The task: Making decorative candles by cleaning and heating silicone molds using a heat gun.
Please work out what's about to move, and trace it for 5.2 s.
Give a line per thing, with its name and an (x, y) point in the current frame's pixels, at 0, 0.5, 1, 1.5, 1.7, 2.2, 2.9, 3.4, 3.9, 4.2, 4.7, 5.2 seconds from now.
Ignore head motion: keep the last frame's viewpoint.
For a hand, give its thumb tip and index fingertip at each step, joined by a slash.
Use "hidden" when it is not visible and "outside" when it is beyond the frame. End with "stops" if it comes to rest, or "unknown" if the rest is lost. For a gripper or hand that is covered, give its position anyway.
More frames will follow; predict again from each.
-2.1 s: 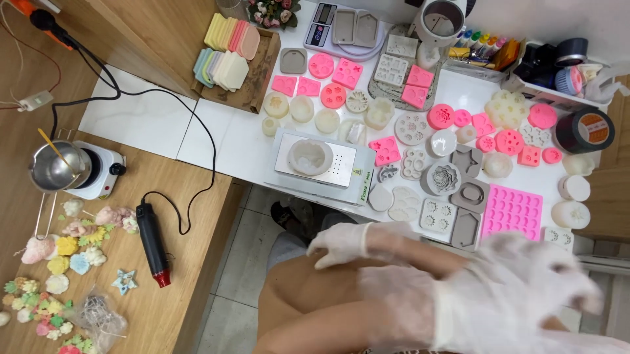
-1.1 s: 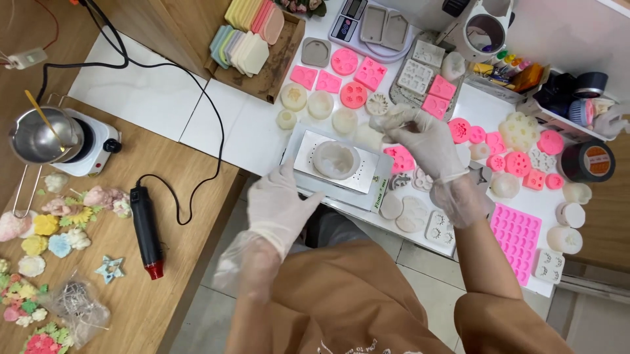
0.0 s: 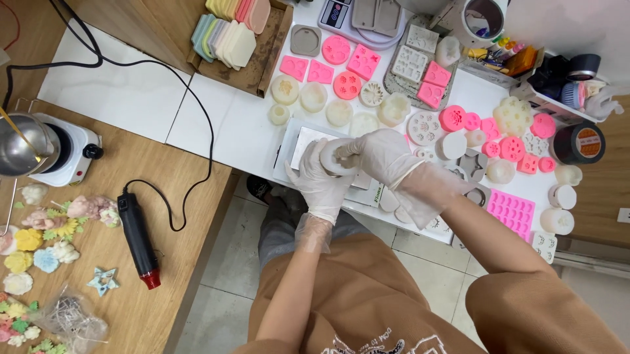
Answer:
translucent white cup-shaped silicone mold: (335, 157) (341, 163) (342, 166) (345, 164) (342, 165) (346, 173) (345, 168) (348, 178) (345, 169) (344, 153) (356, 132) (360, 136)
crumpled white tissue: (344, 155) hidden hidden hidden hidden (340, 162) (334, 166) (346, 158) (358, 149) (381, 152) (358, 149) (343, 159)
left hand: (356, 168)/(325, 141) (351, 167)/(330, 140) (350, 165)/(324, 139) (351, 165)/(325, 140) (350, 166)/(323, 140) (359, 171)/(310, 137) (357, 167)/(320, 132) (361, 178)/(326, 136) (363, 178)/(316, 138) (368, 177)/(307, 148) (364, 174)/(321, 144) (352, 168)/(329, 139)
right hand: (350, 165)/(345, 158) (342, 161)/(343, 157) (338, 159)/(336, 155) (344, 162)/(345, 159) (342, 163)/(346, 160) (336, 162)/(333, 158) (334, 171)/(331, 162) (345, 177)/(340, 169) (361, 163)/(360, 153) (389, 160)/(387, 149) (358, 167)/(358, 158) (337, 178)/(336, 172)

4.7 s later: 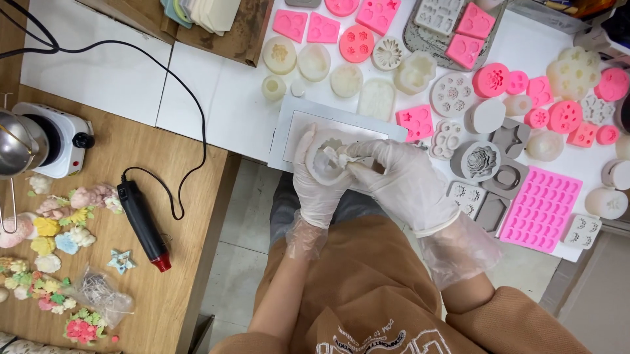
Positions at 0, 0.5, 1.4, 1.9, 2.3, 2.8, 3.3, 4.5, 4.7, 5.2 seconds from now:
translucent white cup-shaped silicone mold: (330, 159) (329, 154) (325, 150) (337, 170) (341, 168) (346, 170) (343, 165) (334, 164) (335, 164) (339, 172)
crumpled white tissue: (345, 156) (329, 159) (327, 165) (340, 166) (351, 167) (365, 169) hidden hidden hidden (395, 186)
left hand: (361, 165)/(310, 133) (347, 159)/(320, 126) (356, 168)/(312, 138) (359, 171)/(344, 140) (359, 176)/(355, 141) (363, 180)/(349, 145) (359, 173)/(348, 143) (353, 173)/(334, 148) (354, 174)/(332, 149) (350, 174)/(326, 157)
right hand: (350, 166)/(352, 153) (328, 175)/(327, 167) (328, 181)/(326, 171) (343, 188)/(337, 181) (353, 192)/(346, 185) (374, 182)/(362, 172) (365, 166)/(367, 163) (348, 176)/(349, 166) (349, 177)/(348, 163) (402, 197)/(395, 187)

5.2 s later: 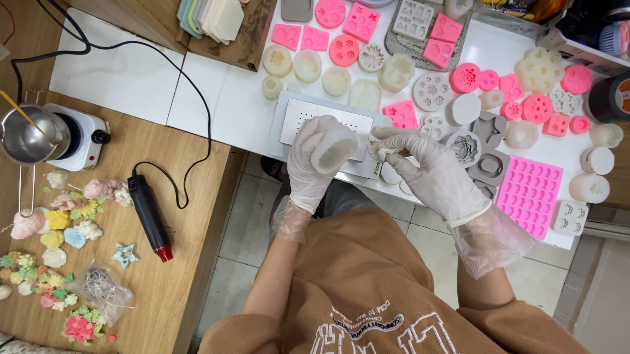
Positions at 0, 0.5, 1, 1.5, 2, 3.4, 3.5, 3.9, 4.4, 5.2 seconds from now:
translucent white cup-shaped silicone mold: (333, 149) (307, 102) (292, 102) (187, 173) (251, 183) (265, 202) (266, 201) (273, 190) (251, 164) (240, 143)
crumpled white tissue: (379, 150) (372, 167) (374, 167) (357, 169) (335, 172) (273, 238) (284, 233) hidden hidden hidden
left hand: (344, 154)/(320, 132) (312, 118)/(333, 104) (303, 108)/(310, 95) (233, 146)/(158, 157) (280, 174)/(198, 182) (287, 199)/(225, 201) (285, 197)/(227, 198) (297, 192)/(235, 194) (273, 164)/(210, 167) (260, 146)/(207, 143)
right hand: (385, 160)/(379, 151) (379, 166)/(375, 161) (381, 168)/(378, 164) (299, 191)/(296, 190) (343, 183)/(337, 173) (307, 248)/(279, 222) (321, 256)/(286, 224) (331, 237)/(295, 214) (319, 214)/(269, 192) (254, 167)/(250, 152)

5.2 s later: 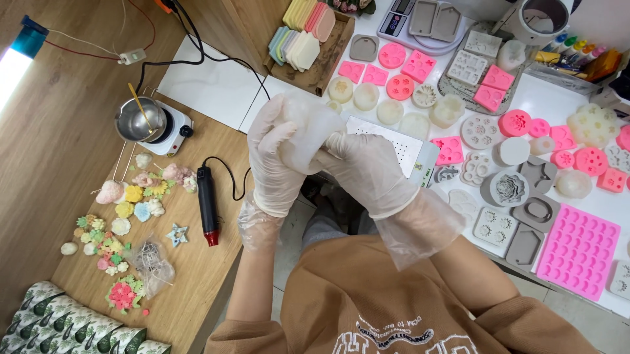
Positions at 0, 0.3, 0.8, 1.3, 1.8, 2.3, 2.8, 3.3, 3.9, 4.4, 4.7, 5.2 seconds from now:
translucent white cup-shaped silicone mold: (310, 133) (306, 137) (310, 132) (304, 129) (326, 135) (330, 146) (320, 146) (331, 154) (374, 151) stops
crumpled white tissue: hidden (335, 192) (339, 189) (342, 186) (343, 179) (343, 173) (382, 180) (407, 175) (433, 175) (440, 178) (440, 173) (375, 222)
left hand: (323, 142)/(290, 125) (303, 140)/(286, 124) (315, 139)/(291, 124) (315, 139)/(289, 127) (337, 148)/(309, 128) (349, 165)/(315, 141) (321, 149)/(296, 125) (340, 159)/(313, 150) (385, 169)/(364, 133) (325, 193)/(296, 170) (223, 219)/(190, 220) (239, 223)/(228, 228)
right hand: (317, 156)/(315, 142) (333, 184)/(322, 176) (316, 153)/(320, 146) (344, 181)/(339, 171) (326, 162)/(333, 156) (339, 175)/(347, 163) (384, 179)/(379, 172) (420, 173)/(412, 165) (445, 173)/(433, 162) (452, 171)/(444, 163) (449, 173)/(441, 162) (370, 189)/(368, 201)

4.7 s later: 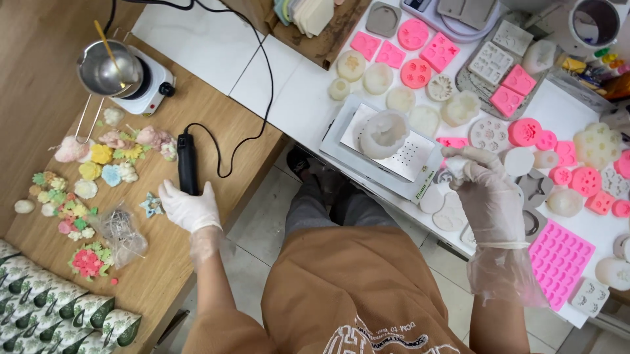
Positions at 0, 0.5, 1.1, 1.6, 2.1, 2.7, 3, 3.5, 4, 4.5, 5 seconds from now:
translucent white cup-shaped silicone mold: (383, 134) (383, 134) (383, 134) (383, 134) (384, 153) (383, 159) (386, 159) (385, 162) (390, 166) (383, 167) (375, 160)
crumpled white tissue: (456, 167) (382, 211) hidden hidden hidden hidden hidden hidden hidden hidden hidden
black heat gun with red nozzle: (187, 172) (192, 180) (323, 171) (579, 53) outside (532, 28) (512, 52) (491, 70) (492, 105) (496, 113) (505, 111)
left hand: (206, 182)/(168, 180) (224, 189)/(210, 193) (338, 184)/(299, 154) (389, 180)/(353, 139) (401, 158)/(390, 126) (397, 167)/(385, 138) (402, 172)/(386, 140) (403, 171)/(389, 145) (400, 177)/(391, 150) (395, 176)/(384, 152) (392, 171)/(378, 148)
right hand: (465, 169)/(459, 156) (383, 176)/(377, 188) (332, 156)/(322, 125) outside/(539, 70) (561, 72)/(491, 74) (468, 141)/(449, 115) (449, 146)/(437, 126) (461, 157)/(440, 133) (460, 177)/(450, 145) (481, 174)/(454, 146) (467, 175)/(442, 146)

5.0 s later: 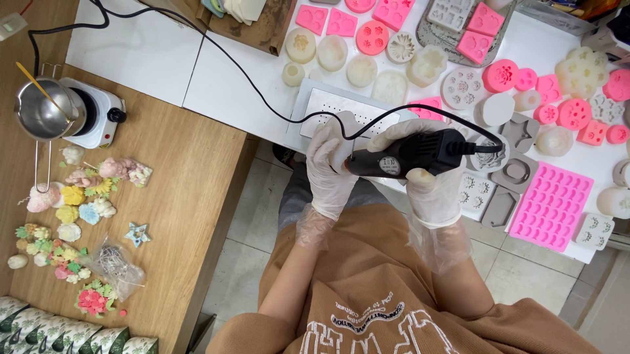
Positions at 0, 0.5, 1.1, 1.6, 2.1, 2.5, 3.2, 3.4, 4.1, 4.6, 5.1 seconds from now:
translucent white cup-shaped silicone mold: (341, 149) (341, 145) (342, 129) (337, 125) (336, 119) (335, 109) (334, 110) (341, 131) (350, 207) (348, 186) (339, 184)
black heat gun with red nozzle: (406, 156) (406, 151) (397, 153) (397, 144) (402, 132) (407, 111) (412, 78) (407, 59) (385, 129) (415, 155) (445, 174)
left hand: (362, 156)/(338, 141) (355, 153)/(333, 139) (359, 148)/(325, 126) (364, 134)/(327, 109) (365, 131)/(325, 104) (369, 117)/(331, 88) (357, 122)/(336, 96) (358, 138)/(337, 112) (349, 232)/(355, 163) (367, 189)/(336, 142) (362, 179)/(316, 151)
right hand: (416, 180)/(395, 138) (400, 156)/(397, 126) (379, 170)/(387, 127) (389, 170)/(402, 114) (401, 154)/(408, 100) (419, 117)/(421, 99) (453, 57)/(430, 26) (465, 17)/(416, 1) (418, 128)/(349, 102) (440, 213)/(373, 140) (472, 202)/(392, 137)

